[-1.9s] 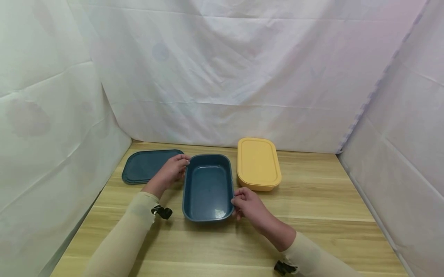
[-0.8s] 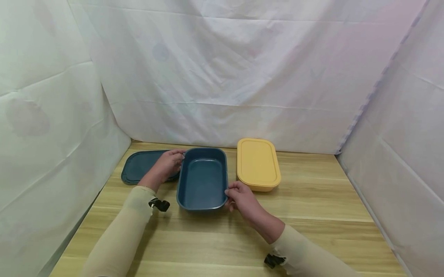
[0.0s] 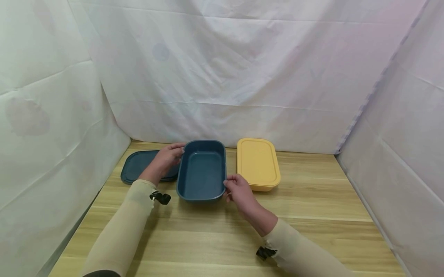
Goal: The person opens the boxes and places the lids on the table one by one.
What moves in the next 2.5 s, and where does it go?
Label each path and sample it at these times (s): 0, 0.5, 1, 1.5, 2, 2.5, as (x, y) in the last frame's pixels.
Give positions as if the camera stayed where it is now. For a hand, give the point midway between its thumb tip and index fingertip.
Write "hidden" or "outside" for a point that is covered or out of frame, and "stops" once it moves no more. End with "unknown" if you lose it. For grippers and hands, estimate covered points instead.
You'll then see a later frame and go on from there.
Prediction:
dark blue plastic box: (203, 172) (203, 168) (203, 164) (203, 161) (203, 158) (204, 154)
left hand: (185, 147) (185, 142) (184, 140) (184, 138) (184, 134) (185, 132)
right hand: (225, 181) (224, 177) (225, 173) (225, 169) (225, 165) (226, 163)

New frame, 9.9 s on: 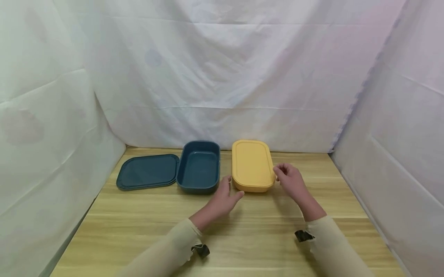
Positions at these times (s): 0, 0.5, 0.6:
right hand: (276, 169) (276, 155) (274, 153)

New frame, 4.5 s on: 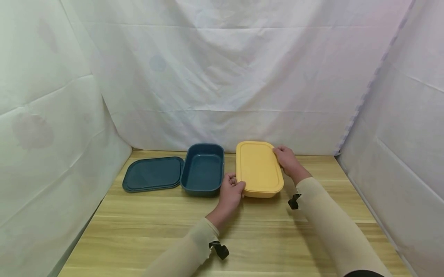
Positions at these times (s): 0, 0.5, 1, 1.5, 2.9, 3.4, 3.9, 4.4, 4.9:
yellow plastic box with lid: (259, 168) (258, 172) (258, 176) (257, 180) (256, 191) (255, 195) (255, 197) (255, 200) (254, 202)
left hand: (243, 180) (242, 184) (240, 189) (238, 193) (234, 206) (233, 211) (233, 213) (233, 217) (232, 219)
right hand: (275, 150) (275, 153) (276, 156) (275, 159) (272, 170) (271, 173) (272, 175) (271, 177) (271, 180)

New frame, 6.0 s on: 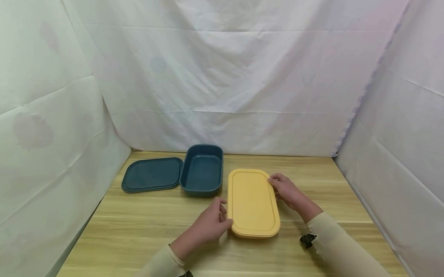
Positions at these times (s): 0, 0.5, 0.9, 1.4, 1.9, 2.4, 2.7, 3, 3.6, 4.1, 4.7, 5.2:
left hand: (230, 214) (236, 208) (241, 210) stops
right hand: (269, 181) (269, 181) (269, 181) (269, 181) (268, 179) (265, 174) (262, 172) (260, 173) stops

